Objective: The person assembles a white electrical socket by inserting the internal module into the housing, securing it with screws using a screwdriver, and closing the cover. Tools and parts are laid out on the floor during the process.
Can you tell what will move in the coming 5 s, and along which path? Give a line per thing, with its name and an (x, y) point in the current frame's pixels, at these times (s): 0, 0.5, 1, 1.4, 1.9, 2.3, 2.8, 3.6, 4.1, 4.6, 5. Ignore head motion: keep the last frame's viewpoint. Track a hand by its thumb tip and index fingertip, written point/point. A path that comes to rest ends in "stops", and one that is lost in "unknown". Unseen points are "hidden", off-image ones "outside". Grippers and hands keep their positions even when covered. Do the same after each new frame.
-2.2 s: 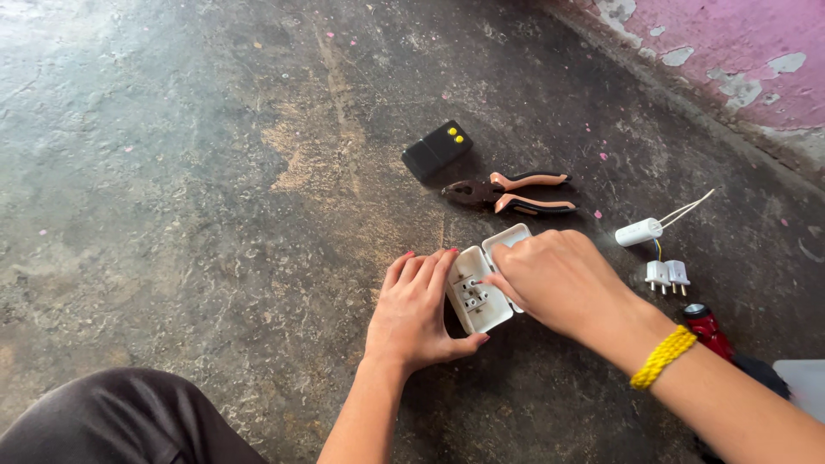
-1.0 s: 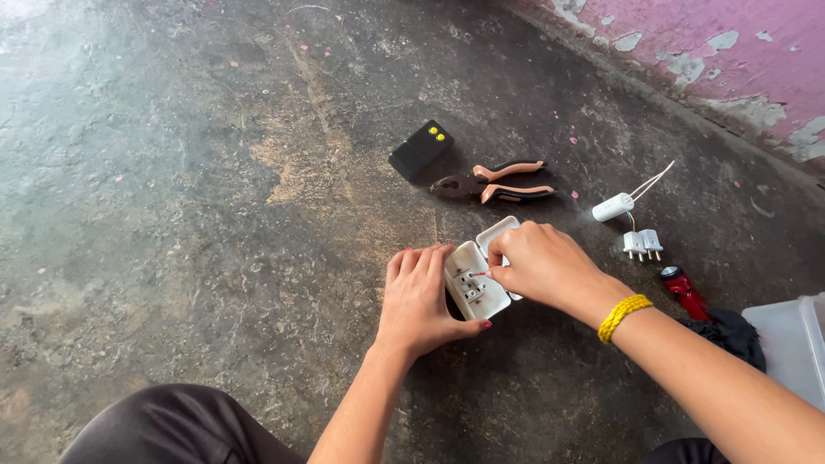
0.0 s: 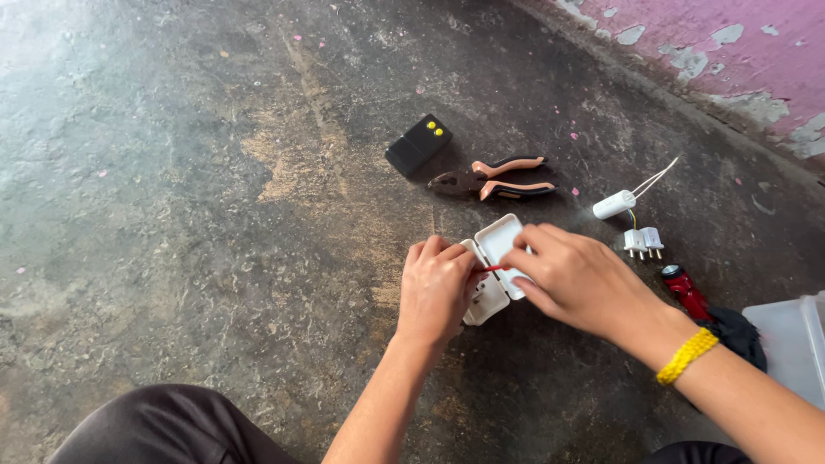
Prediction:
white hinged socket box: (491, 273) (498, 265) (517, 258) (516, 254) stops
red tester screwdriver: (498, 268) (504, 254) (518, 248) (517, 236) (501, 241) (508, 239) (502, 248) (529, 238) (522, 237) (510, 237) (497, 237)
left hand: (481, 277)/(474, 270) (501, 323)/(456, 223) (498, 300)/(468, 217) (499, 298)/(466, 215) (509, 297)/(467, 212) stops
right hand: (516, 282)/(512, 265) (529, 259)/(525, 246) (527, 241)/(546, 240) (523, 240)/(524, 226) (524, 237)/(511, 230) (522, 233)/(512, 229) (536, 254)/(526, 243) (538, 247)/(534, 237) (540, 245)/(522, 232) (539, 243)/(516, 229) (533, 232)/(508, 232)

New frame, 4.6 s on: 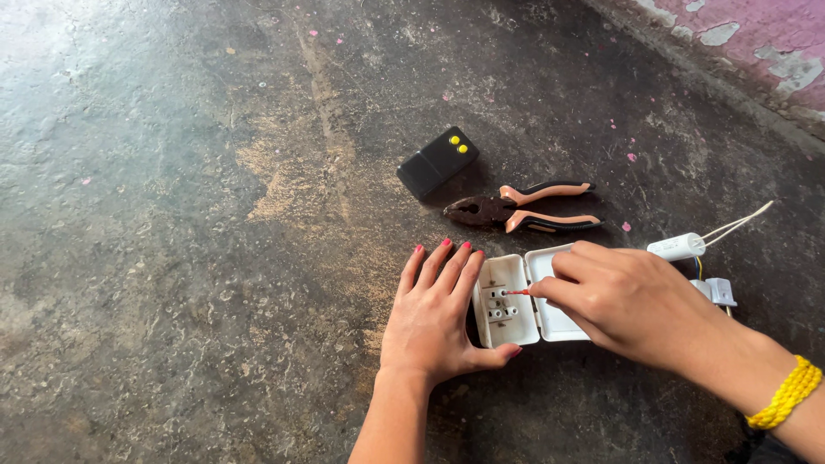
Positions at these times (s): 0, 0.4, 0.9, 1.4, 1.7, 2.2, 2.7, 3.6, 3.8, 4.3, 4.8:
white hinged socket box: (526, 298) (527, 304) (521, 307) (522, 304) (520, 304) (522, 304) (522, 302) (523, 306) (525, 305) (521, 305) (532, 317)
red tester screwdriver: (526, 293) (510, 292) (512, 293) (516, 292) (514, 292) (519, 293) (524, 291) (553, 316) (580, 303) (547, 332) (556, 316)
left hand: (517, 355)/(474, 250) (517, 353)/(473, 249) (517, 353)/(473, 252) (518, 352)/(474, 251) (519, 351)/(473, 250) (517, 352)/(472, 250) (516, 351)/(473, 250) (508, 355)/(472, 254) (506, 357)/(474, 252) (507, 358)/(473, 252) (505, 368)/(487, 258)
right hand: (562, 304)/(535, 285) (555, 291)/(524, 288) (528, 303)/(537, 287) (530, 303)/(541, 283) (538, 292)/(531, 282) (527, 289)/(525, 276) (535, 288)/(531, 279) (559, 323)/(539, 300) (578, 316)/(587, 303) (547, 346)/(549, 329) (569, 328)/(574, 312)

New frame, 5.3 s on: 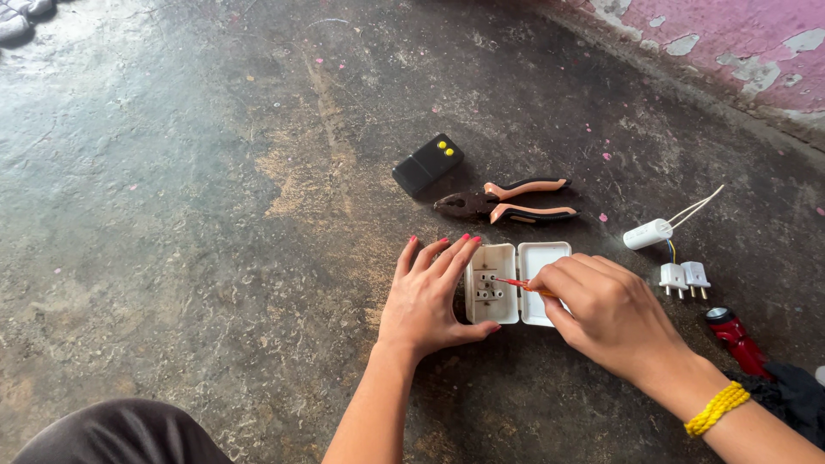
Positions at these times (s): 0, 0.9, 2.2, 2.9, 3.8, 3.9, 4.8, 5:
red tester screwdriver: (526, 285) (509, 270) (526, 294) (514, 294) (507, 285) (502, 291) (551, 297) (540, 300)
right hand: (546, 300)/(546, 286) (518, 279)/(537, 255) (546, 305)/(539, 285) (540, 301)/(522, 290) (529, 288)/(531, 283) (532, 290)/(532, 289) (567, 307)/(562, 294) (553, 309)/(552, 298)

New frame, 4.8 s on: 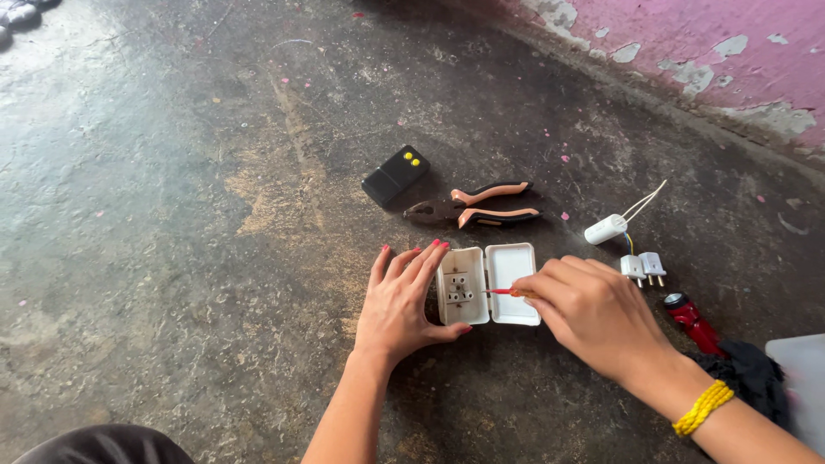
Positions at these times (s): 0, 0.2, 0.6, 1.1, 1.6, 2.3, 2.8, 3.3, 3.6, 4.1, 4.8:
red tester screwdriver: (514, 293) (505, 296) (504, 291) (476, 291) (484, 287) (483, 285) (499, 296) (482, 277) stops
right hand: (529, 301)/(525, 289) (518, 304)/(516, 293) (512, 300)/(517, 289) (503, 294)/(501, 293) (493, 276)/(519, 285) (493, 281)/(500, 278) (510, 301)/(518, 300) (504, 286)/(501, 281) (513, 287)/(491, 276) (485, 287)/(491, 263) (486, 275)/(505, 268)

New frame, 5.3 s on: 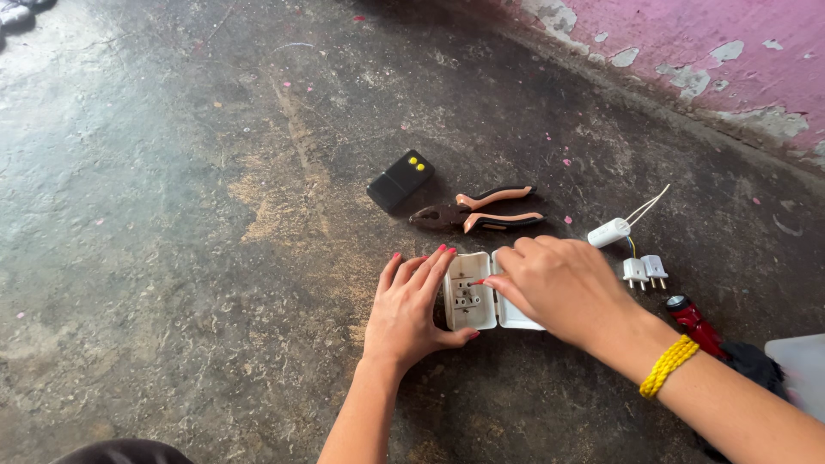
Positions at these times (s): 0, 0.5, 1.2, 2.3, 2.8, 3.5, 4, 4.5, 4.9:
white hinged socket box: (490, 291) (485, 289) (486, 286) (501, 275) (552, 283) (535, 265) (501, 316) stops
red tester screwdriver: (481, 282) (489, 287) (487, 282) (577, 288) (606, 302) (608, 301) (579, 312) (536, 323) (512, 301)
left hand: (473, 338)/(449, 246) (473, 336)/(447, 245) (472, 336)/(445, 243) (474, 333)/(485, 279) (524, 250)/(520, 269) (495, 248)/(507, 260) (502, 323)/(459, 269) (499, 355)/(467, 275) (497, 360)/(462, 274)
right hand: (493, 284)/(516, 272) (488, 303)/(507, 274) (492, 276)/(517, 277) (597, 290)/(575, 315) (625, 311)/(595, 323) (615, 315)/(611, 314) (587, 325)/(586, 320) (539, 333)/(540, 321) (530, 309)/(521, 299)

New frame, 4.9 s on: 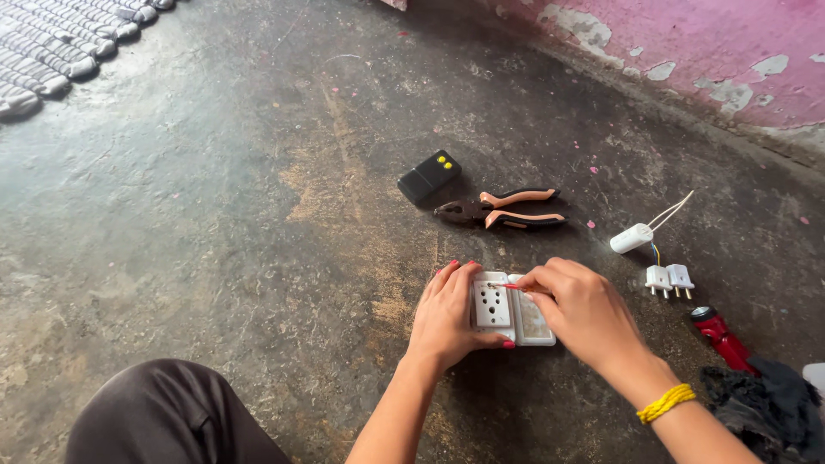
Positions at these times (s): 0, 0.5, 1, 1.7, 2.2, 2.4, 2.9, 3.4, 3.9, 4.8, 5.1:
red tester screwdriver: (516, 286) (501, 281) (499, 282) (497, 281) (500, 283) (497, 280) (516, 315) (508, 320) (503, 319) (517, 324) (521, 328)
right hand: (532, 294)/(525, 284) (529, 288)/(514, 280) (507, 273)/(509, 270) (505, 279)/(512, 271) (506, 279)/(532, 286) (521, 284)/(519, 278) (525, 323)/(524, 309) (537, 323)/(533, 320) (521, 313)/(530, 313) (523, 327)/(526, 331) (526, 341)/(535, 329)

